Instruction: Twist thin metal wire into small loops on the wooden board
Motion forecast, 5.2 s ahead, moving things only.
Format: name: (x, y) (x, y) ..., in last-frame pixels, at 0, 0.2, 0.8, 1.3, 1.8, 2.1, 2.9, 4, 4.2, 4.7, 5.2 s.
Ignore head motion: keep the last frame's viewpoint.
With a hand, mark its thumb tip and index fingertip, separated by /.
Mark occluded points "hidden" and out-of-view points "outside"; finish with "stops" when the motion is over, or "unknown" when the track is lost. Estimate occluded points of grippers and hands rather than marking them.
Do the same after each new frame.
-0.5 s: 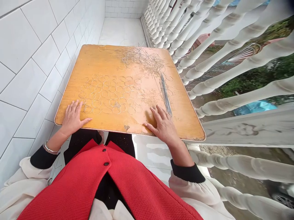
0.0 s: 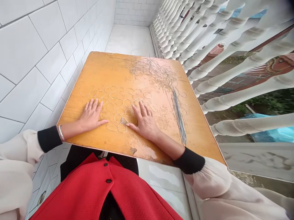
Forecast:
bunch of small wire loops: (117, 107) (117, 95) (118, 80) (118, 80) (121, 79) (117, 77) stops
thin metal wire strand: hidden hidden hidden hidden hidden hidden hidden hidden hidden (122, 112) (118, 98)
right hand: (126, 123)/(132, 105) (118, 104)/(123, 92) (126, 103)/(122, 93) (114, 120)/(107, 113) (135, 85)/(130, 84) (149, 92)/(150, 90) (143, 83)/(137, 81) unknown

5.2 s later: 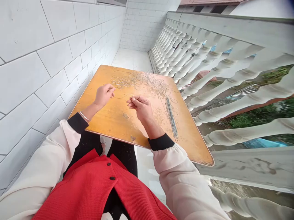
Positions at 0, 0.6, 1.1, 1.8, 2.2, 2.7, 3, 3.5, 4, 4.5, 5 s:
thin metal wire strand: (124, 95) (118, 101) (116, 96) (125, 89) (123, 103) (118, 101) (122, 96) (125, 100) (125, 102) (122, 99) (124, 97)
left hand: (114, 89)/(114, 92) (108, 89)/(108, 90) (101, 79)/(101, 82) (106, 78)/(105, 82) (121, 91)/(120, 93) (111, 84)/(110, 88) (114, 87)/(113, 90) (121, 92)/(120, 93) (122, 102)/(124, 103) (115, 97)/(115, 99) (109, 95)/(110, 97)
right hand: (131, 98)/(130, 101) (129, 112)/(127, 115) (130, 110)/(124, 109) (146, 93)/(141, 91) (125, 106)/(121, 106) (127, 110)/(123, 113) (132, 105)/(133, 99) (130, 102)/(126, 105) (127, 103)/(124, 104) (131, 105)/(127, 106) (142, 104)/(138, 106)

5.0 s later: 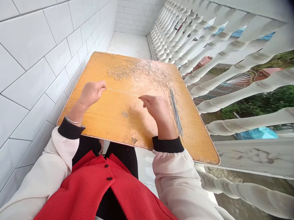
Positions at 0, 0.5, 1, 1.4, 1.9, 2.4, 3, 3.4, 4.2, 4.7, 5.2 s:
thin metal wire strand: (122, 92) (121, 97) (122, 103) (122, 104) (131, 115) (130, 115) (126, 117) (126, 116) (119, 114) stops
left hand: (104, 91)/(105, 93) (111, 96)/(112, 99) (113, 104)/(113, 106) (114, 102)/(114, 105) (120, 98)/(118, 100) (118, 96)/(117, 99) (116, 94)/(116, 96) (113, 83)/(115, 91) (118, 92)/(118, 94) (117, 85)/(119, 92) (125, 99)/(124, 100)
right hand: (142, 99)/(138, 101) (133, 97)/(131, 92) (130, 106)/(125, 105) (124, 104)/(121, 105) (127, 98)/(124, 100) (126, 99)/(123, 100) (125, 101)/(120, 101) (126, 100)/(122, 99) (120, 102)/(117, 99) (121, 101)/(119, 97) (119, 101)/(120, 103)

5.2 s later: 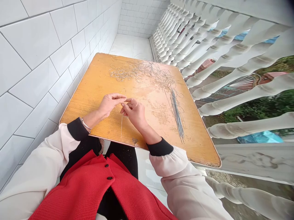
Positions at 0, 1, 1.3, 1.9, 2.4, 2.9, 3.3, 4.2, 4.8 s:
thin metal wire strand: (122, 114) (115, 102) (118, 103) (121, 103) (121, 102) (124, 97) (127, 94) (118, 101) (122, 104)
left hand: (126, 99)/(126, 100) (114, 85)/(113, 89) (117, 87)/(118, 91) (121, 90)/(122, 94) (124, 94)/(124, 95) (121, 93)/(120, 90) (120, 94)/(122, 92) (118, 87)/(117, 92) (124, 99)/(122, 101)
right hand: (120, 101)/(121, 103) (115, 110)/(111, 113) (117, 106)/(113, 108) (120, 102)/(117, 105) (118, 103)/(116, 107) (124, 99)/(122, 106) (131, 99)/(130, 107) (117, 105)/(113, 103) (117, 103)/(117, 109)

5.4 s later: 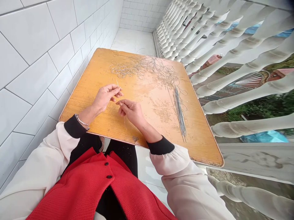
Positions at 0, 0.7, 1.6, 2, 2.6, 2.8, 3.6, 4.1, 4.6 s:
left hand: (122, 89)/(121, 92) (124, 89)/(122, 92) (121, 97)/(121, 98) (124, 95)/(121, 96) (121, 86)/(116, 92) (120, 86)/(116, 91) (120, 79)/(118, 90) (118, 86)/(119, 90) (124, 96)/(121, 99)
right hand: (118, 101)/(116, 105) (119, 100)/(117, 105) (122, 103)/(121, 104) (121, 103)/(118, 106) (114, 110)/(111, 109) (115, 107)/(109, 105) (115, 103)/(113, 101) (112, 106)/(112, 105) (114, 103)/(114, 106)

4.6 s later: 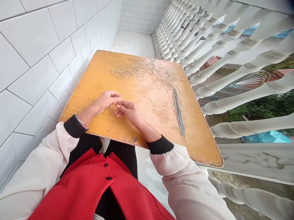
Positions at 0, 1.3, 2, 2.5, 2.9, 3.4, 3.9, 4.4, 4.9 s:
thin metal wire strand: (119, 103) (121, 101) (121, 100) (123, 99) (121, 97) (127, 112) (131, 100) stops
left hand: (123, 97)/(120, 100) (118, 103)/(118, 102) (119, 100)/(118, 98) (122, 96)/(120, 94) (120, 95)/(120, 92) (123, 101)/(126, 99) (127, 99)/(127, 101) (128, 99)/(127, 101) (129, 100)/(127, 104)
right hand: (114, 104)/(114, 107) (126, 102)/(124, 106) (125, 101)/(123, 103) (128, 96)/(128, 97) (120, 99)/(118, 99) (136, 88)/(133, 86) (136, 84)/(134, 84) (135, 82)/(131, 83) (136, 83)/(131, 84)

